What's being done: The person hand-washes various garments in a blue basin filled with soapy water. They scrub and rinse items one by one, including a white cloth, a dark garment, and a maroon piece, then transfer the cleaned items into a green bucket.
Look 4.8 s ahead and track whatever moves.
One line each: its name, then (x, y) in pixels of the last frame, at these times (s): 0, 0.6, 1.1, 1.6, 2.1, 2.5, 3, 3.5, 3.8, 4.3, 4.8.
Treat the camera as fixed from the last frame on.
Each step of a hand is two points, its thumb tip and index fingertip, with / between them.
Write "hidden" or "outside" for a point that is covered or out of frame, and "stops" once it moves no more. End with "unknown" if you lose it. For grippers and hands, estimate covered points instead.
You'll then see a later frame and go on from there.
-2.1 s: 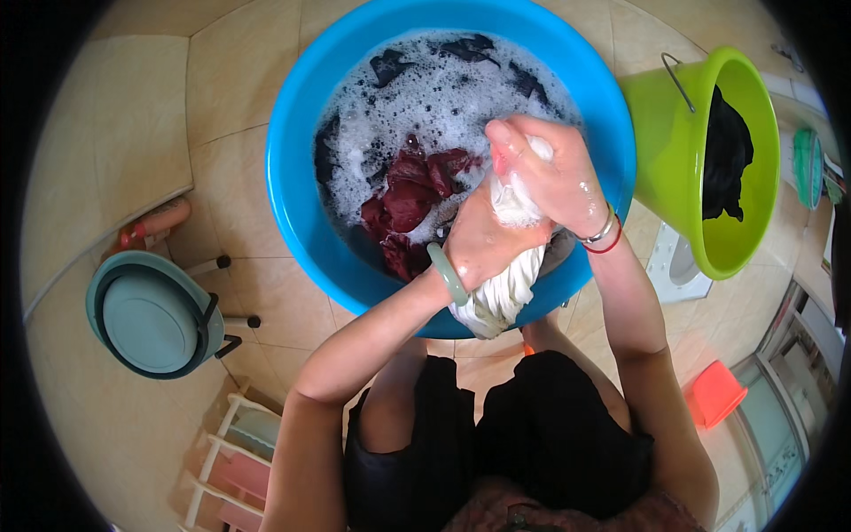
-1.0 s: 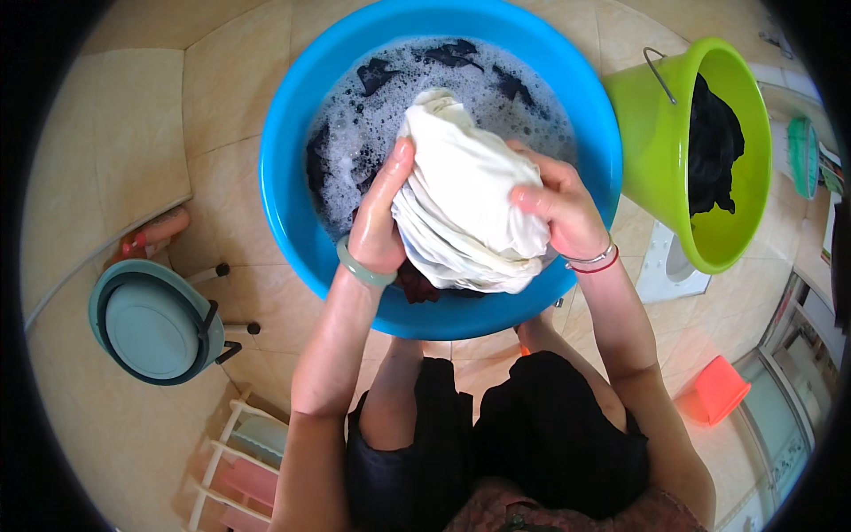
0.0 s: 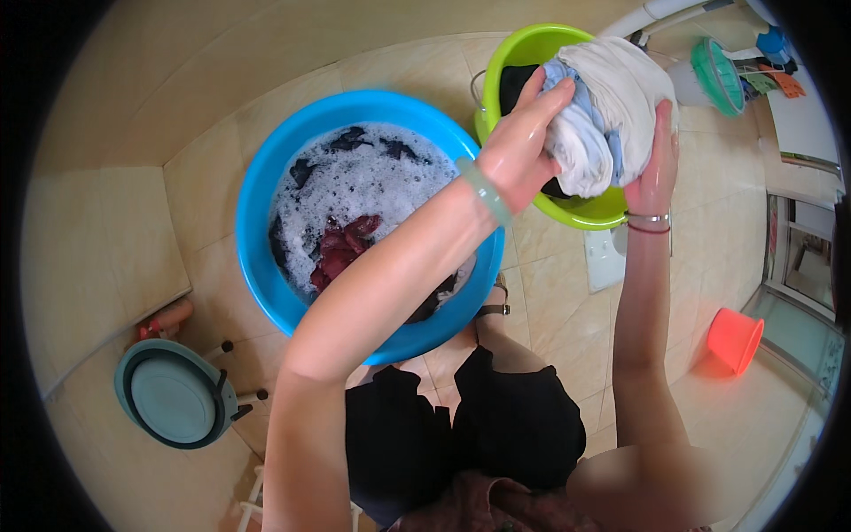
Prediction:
white cloth with light blue part: (606, 113) (563, 124) stops
brown and white checked garment: hidden (391, 288) (391, 288) (391, 288) (391, 288) (391, 288) (381, 291) (334, 262) (364, 231) (341, 217) (386, 238)
maroon garment: (342, 249) (342, 249) (342, 249) (340, 263) (290, 282) stops
dark brown-black garment: hidden hidden (377, 263) (377, 263) (374, 267) (352, 250) (372, 247) (342, 305) stops
dark navy clothes: (306, 169) (306, 169) (306, 169) (306, 169) (306, 169) (306, 169) (306, 169) (306, 169) (321, 171) (318, 231) (321, 245)
left hand: (568, 81)/(566, 68) (495, 104)/(511, 100) (351, 274)/(331, 228) (330, 279)/(331, 260) (359, 291)/(356, 281) (315, 260)/(311, 257) (363, 277)/(369, 262) (351, 204)/(364, 180) (389, 188)/(375, 164) (387, 260)/(383, 256) (391, 287)/(390, 275)
right hand: (665, 104)/(640, 87) (554, 120)/(582, 87) (389, 241)/(369, 208) (413, 225)/(406, 215) (418, 266)/(388, 243) (416, 268)/(419, 261) (400, 292)/(399, 281) (405, 312)/(419, 307) (504, 254)/(488, 212) (375, 159)/(373, 154) (391, 206)/(399, 203)

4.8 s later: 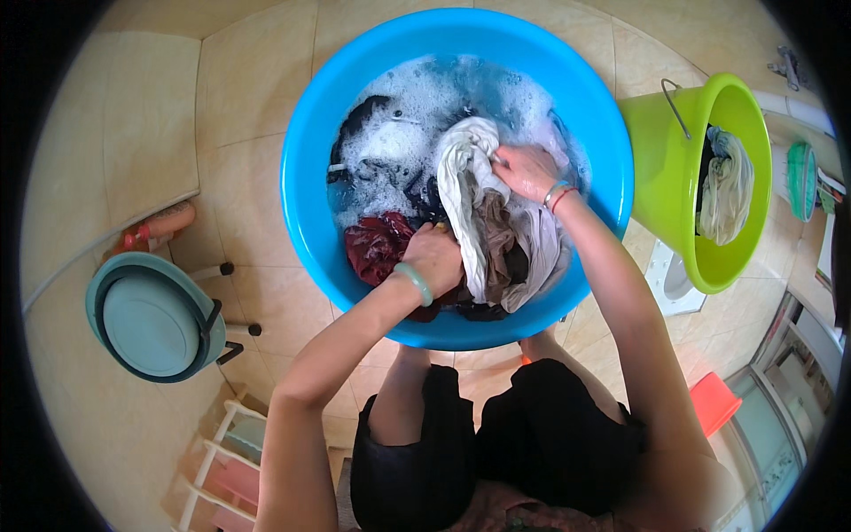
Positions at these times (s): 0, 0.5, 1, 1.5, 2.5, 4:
brown and white checked garment: (475, 199) (473, 220) (479, 221) (497, 216) (585, 231) (469, 120)
dark navy clothes: (406, 186) (426, 172) (433, 198) (397, 180) (493, 138) (493, 138)
pale lilac garment: (539, 239) (529, 261) (531, 265) (555, 201) stops
left hand: (463, 258)/(464, 244) (447, 140)/(439, 110) (436, 201)/(429, 181) (429, 217)/(433, 203) (455, 281)/(458, 202) (429, 103)/(466, 100)
right hand: (491, 164)/(498, 163) (508, 226)/(507, 223) (495, 233)/(491, 227) (490, 174)/(496, 153) (578, 230)/(551, 201) (383, 243)/(388, 224)

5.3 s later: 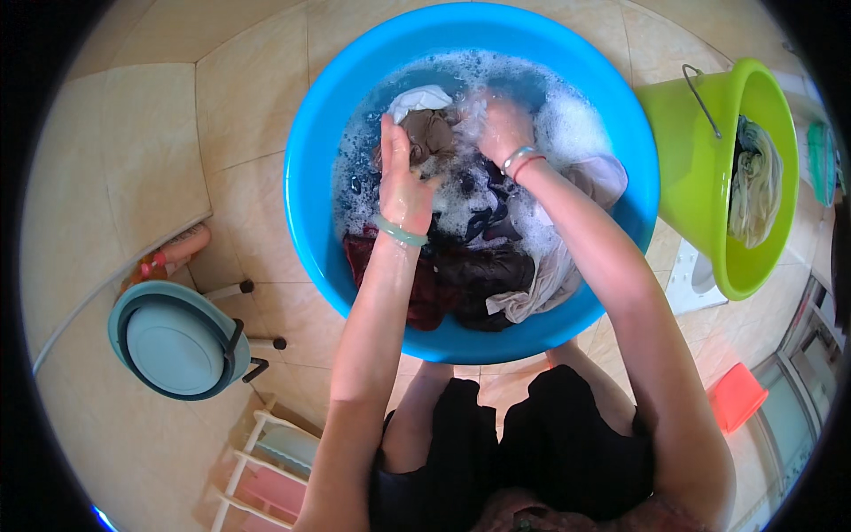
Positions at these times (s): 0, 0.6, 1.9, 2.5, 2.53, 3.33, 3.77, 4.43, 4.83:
brown and white checked garment: (428, 122) (418, 145) (406, 137) (412, 147) (413, 146) (407, 129) (400, 155) (404, 152) (422, 160)
left hand: (394, 126)/(389, 117) (395, 105)/(414, 91) (370, 128)/(390, 110) (345, 126)/(371, 109) (350, 126)/(377, 109) (334, 147)/(352, 131) (360, 122)/(393, 110) (380, 131)/(397, 122) (363, 143)/(383, 131)
right hand: (463, 115)/(465, 103) (367, 259)/(372, 246) (396, 147)/(398, 139) (352, 240)/(366, 236) (353, 233)/(368, 230) (449, 106)/(458, 87) (377, 227)/(391, 204) (364, 216)/(386, 205) (448, 108)/(462, 113)

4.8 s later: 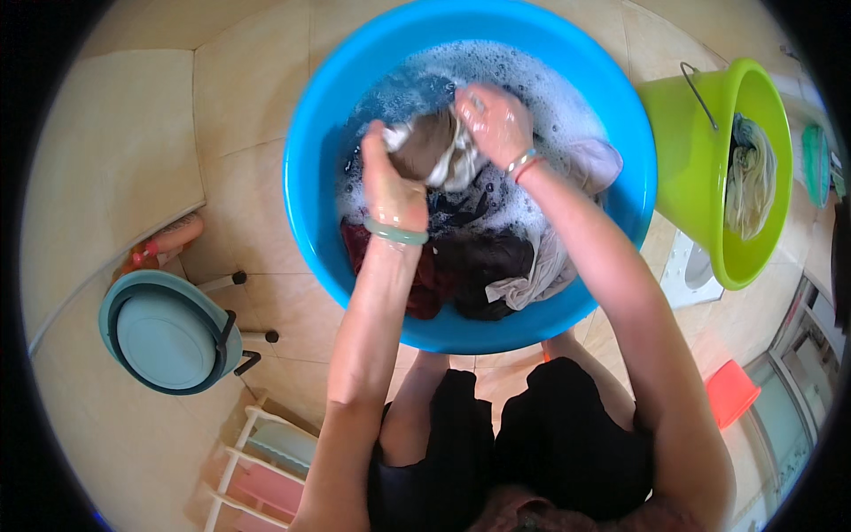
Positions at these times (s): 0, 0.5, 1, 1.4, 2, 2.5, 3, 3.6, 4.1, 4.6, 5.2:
brown and white checked garment: (432, 146) (422, 116) (432, 141) (434, 184) (416, 123) (407, 123) (429, 138) (434, 142) (412, 111) (413, 143) (452, 157)
left hand: (375, 126)/(395, 116) (377, 114)/(385, 104) (375, 87)/(435, 87) (405, 131)/(439, 124) (372, 144)/(366, 131) (379, 115)/(399, 103) (398, 109)/(444, 106) (381, 127)/(397, 117) (378, 112)/(401, 104) (391, 106)/(414, 95) (399, 115)/(415, 110)
right hand: (460, 98)/(473, 104) (425, 126)/(427, 105) (375, 251)/(384, 240) (408, 140)/(423, 139) (462, 121)/(462, 94) (420, 154)/(418, 132) (362, 243)/(375, 230) (462, 97)/(472, 107) (433, 123)/(431, 102) (365, 240)/(375, 221) (473, 102)/(479, 106)

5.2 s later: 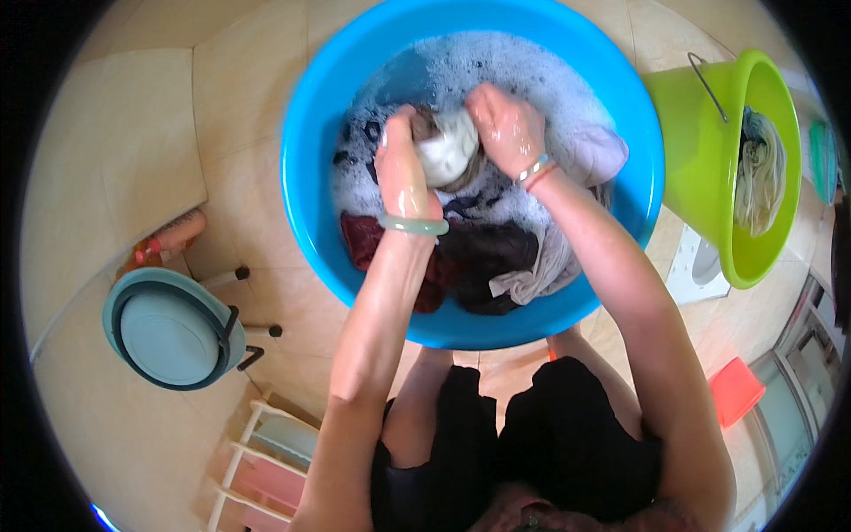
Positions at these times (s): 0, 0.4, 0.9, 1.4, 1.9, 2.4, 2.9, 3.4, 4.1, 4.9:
brown and white checked garment: (445, 146) (407, 111) (393, 147) (410, 153) (443, 162) (422, 112) (430, 142) (434, 135) (431, 121) (425, 145)
left hand: (389, 106)/(406, 100) (361, 110)/(372, 100) (370, 93)/(388, 75) (385, 111)/(418, 100) (395, 121)/(413, 116) (382, 114)/(377, 102) (371, 88)/(409, 75) (425, 110)/(432, 112) (371, 111)/(387, 110) (362, 93)/(414, 90)
right hand: (466, 89)/(472, 94) (463, 116)/(456, 98) (411, 254)/(409, 231) (382, 192)/(397, 183) (456, 100)/(465, 101) (468, 105)/(455, 97) (410, 240)/(391, 200) (405, 176)/(430, 174) (483, 127)/(474, 105) (387, 233)/(365, 203)

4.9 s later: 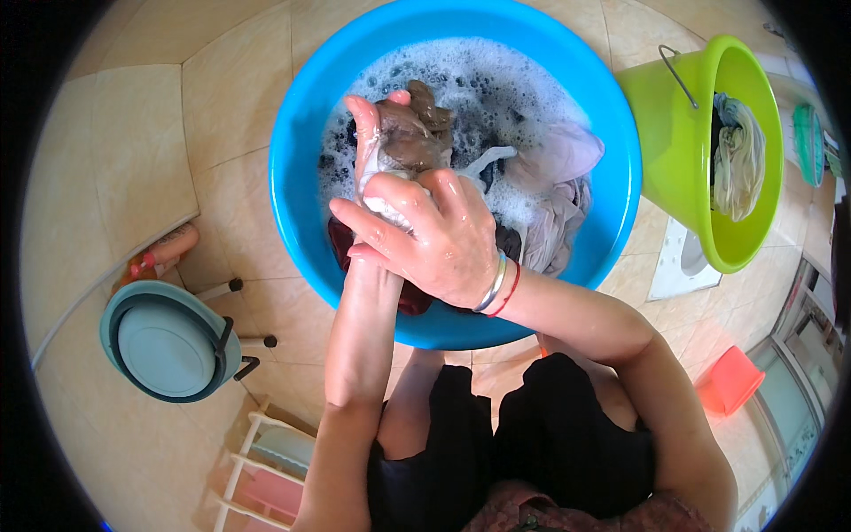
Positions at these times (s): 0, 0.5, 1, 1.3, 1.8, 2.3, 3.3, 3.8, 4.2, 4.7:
brown and white checked garment: (407, 153) (426, 178) (394, 102) (399, 107) (496, 166) (525, 180) (524, 205) (516, 242) (522, 233) (498, 190)
left hand: (347, 105)/(396, 101) (386, 134)/(405, 131) (356, 121)/(337, 111) (399, 126)/(370, 126) (469, 170)/(486, 138) (442, 146)/(502, 133) (545, 203)/(540, 196) (543, 333)/(565, 312) (537, 326)/(554, 317) (402, 152)/(446, 139)
right hand: (373, 238)/(351, 209) (423, 135)/(435, 138) (466, 129)/(455, 101) (452, 134)/(442, 115) (531, 109)/(512, 72) (538, 145)/(551, 95) (527, 129)/(504, 136) (479, 182)/(459, 203) (483, 198)/(469, 214) (547, 222)/(539, 115)

